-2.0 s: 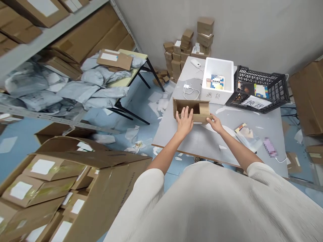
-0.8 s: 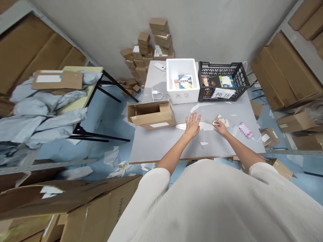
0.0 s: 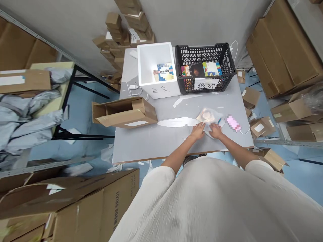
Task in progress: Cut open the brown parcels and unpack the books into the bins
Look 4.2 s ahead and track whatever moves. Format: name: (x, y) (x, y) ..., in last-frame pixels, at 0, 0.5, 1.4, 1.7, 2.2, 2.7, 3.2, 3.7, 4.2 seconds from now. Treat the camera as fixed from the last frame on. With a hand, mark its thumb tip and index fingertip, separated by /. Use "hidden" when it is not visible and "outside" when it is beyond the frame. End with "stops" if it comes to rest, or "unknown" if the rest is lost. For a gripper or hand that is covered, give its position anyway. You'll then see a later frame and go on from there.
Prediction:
small blue illustrated book: (209, 118) (210, 118) (210, 116) (216, 108) (201, 117) (183, 129) (182, 131) (180, 133) (180, 133)
white foam wrapping sleeve: (208, 124) (203, 128) (205, 129) (205, 126) (203, 131) (204, 126) (204, 127) (193, 124) (177, 119)
left hand: (203, 132)/(205, 124) (202, 135)/(204, 127) (204, 135)/(207, 125) (202, 133)/(204, 125) (194, 117)/(195, 113) (179, 128)/(178, 130) (177, 134)/(176, 130) (195, 128)/(196, 120) (177, 119)/(180, 116)
right hand: (210, 132)/(208, 127) (217, 124)/(217, 120) (218, 114)/(220, 115) (226, 103)/(226, 104) (204, 105)/(202, 103) (207, 128)/(207, 122) (207, 131)/(207, 128) (200, 125)/(198, 125) (179, 120)/(178, 115)

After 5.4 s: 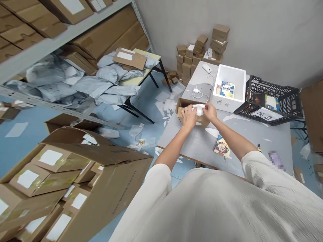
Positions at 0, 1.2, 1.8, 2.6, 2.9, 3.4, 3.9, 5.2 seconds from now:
small blue illustrated book: (223, 146) (223, 146) (223, 146) (224, 144) (224, 144) (228, 146) (229, 146) (225, 142)
white foam wrapping sleeve: (199, 109) (193, 105) stops
left hand: (196, 113)/(198, 110) (194, 114)/(193, 106) (197, 117)/(200, 113) (217, 147)/(219, 142) (219, 149)/(219, 142) (222, 150)/(223, 145) (223, 151)/(224, 145) (219, 146)/(218, 140)
right hand: (203, 108)/(202, 106) (202, 118)/(199, 111) (204, 119)/(201, 112) (228, 149)/(227, 148) (229, 149)/(228, 147) (232, 149)/(232, 151) (232, 149)/(233, 151) (230, 150)/(229, 148)

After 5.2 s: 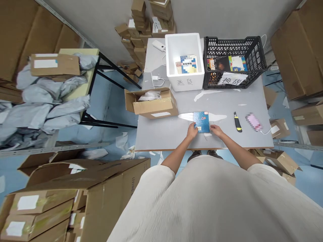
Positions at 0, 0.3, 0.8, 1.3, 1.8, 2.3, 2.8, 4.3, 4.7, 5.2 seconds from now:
open brown cardboard box: (152, 104) (152, 104) (152, 104) (152, 104) (152, 104) (152, 104) (152, 104) (152, 104) (152, 104) (158, 105)
small blue illustrated book: (202, 122) (201, 122) (200, 121) (205, 122) (199, 124) (200, 124) (200, 120) (187, 68) stops
right hand: (209, 128)/(208, 126) (207, 128)/(206, 124) (203, 124)/(203, 125) (206, 126)/(204, 124) (206, 130)/(203, 127) (203, 130)/(203, 126) (207, 128)/(207, 126) (193, 83)/(194, 82) (185, 91)/(185, 91) (173, 102)/(175, 100)

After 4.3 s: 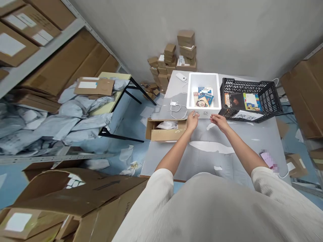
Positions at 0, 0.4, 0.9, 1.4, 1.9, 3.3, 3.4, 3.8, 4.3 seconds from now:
open brown cardboard box: (167, 130) (167, 130) (174, 132) (175, 133) (186, 131) outside outside (322, 192) (322, 192)
right hand: (211, 116)/(211, 115) (202, 123)/(202, 122) (191, 133)/(192, 129) (187, 138)/(189, 136) (200, 142)/(201, 137) unknown

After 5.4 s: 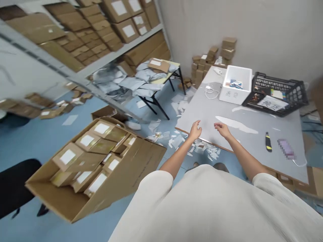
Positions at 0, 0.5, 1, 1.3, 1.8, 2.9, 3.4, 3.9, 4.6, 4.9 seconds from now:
wide sealed brown parcel with white label: (71, 159) (71, 159) (71, 159) (71, 159) (71, 159) (75, 164) (54, 160) (111, 120) (190, 105) (199, 110)
left hand: (200, 128)/(201, 120) (166, 134)/(163, 127) (147, 145)/(142, 139) (126, 151)/(122, 146) (83, 173)/(80, 169) (72, 176)/(79, 175) (49, 176)/(54, 174) (107, 136)/(110, 134) (180, 113)/(182, 113) (187, 117)/(189, 117)
right hand: (215, 126)/(214, 125) (179, 123)/(178, 123) (155, 131)/(155, 132) (134, 138)/(134, 138) (96, 157)/(99, 157) (86, 162)/(90, 156) (77, 156)/(82, 149) (128, 123)/(131, 119) (194, 114)/(198, 112) (200, 120)/(204, 118)

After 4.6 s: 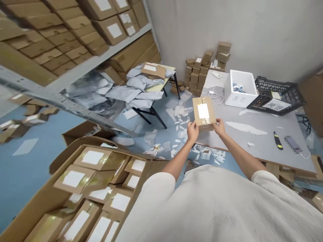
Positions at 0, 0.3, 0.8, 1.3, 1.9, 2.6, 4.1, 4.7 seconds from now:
wide sealed brown parcel with white label: (204, 113) (212, 117) (216, 116) (217, 113) (221, 115) stops
narrow sealed brown parcel with white label: (77, 180) (77, 180) (77, 180) (77, 180) (77, 180) (77, 180) (79, 189) (68, 205)
left hand: (198, 123)/(198, 123) (203, 126)/(205, 125) (208, 123)/(209, 121) (210, 121)/(210, 117) (179, 131)/(178, 128) (106, 188)/(106, 183) (96, 194)/(98, 192) (85, 209)/(88, 204)
right hand: (213, 122)/(215, 119) (217, 127)/(220, 125) (221, 126)/(224, 125) (224, 122)/(227, 119) (193, 125)/(191, 122) (125, 168)/(122, 165) (98, 183)/(103, 178) (94, 189)/(95, 185)

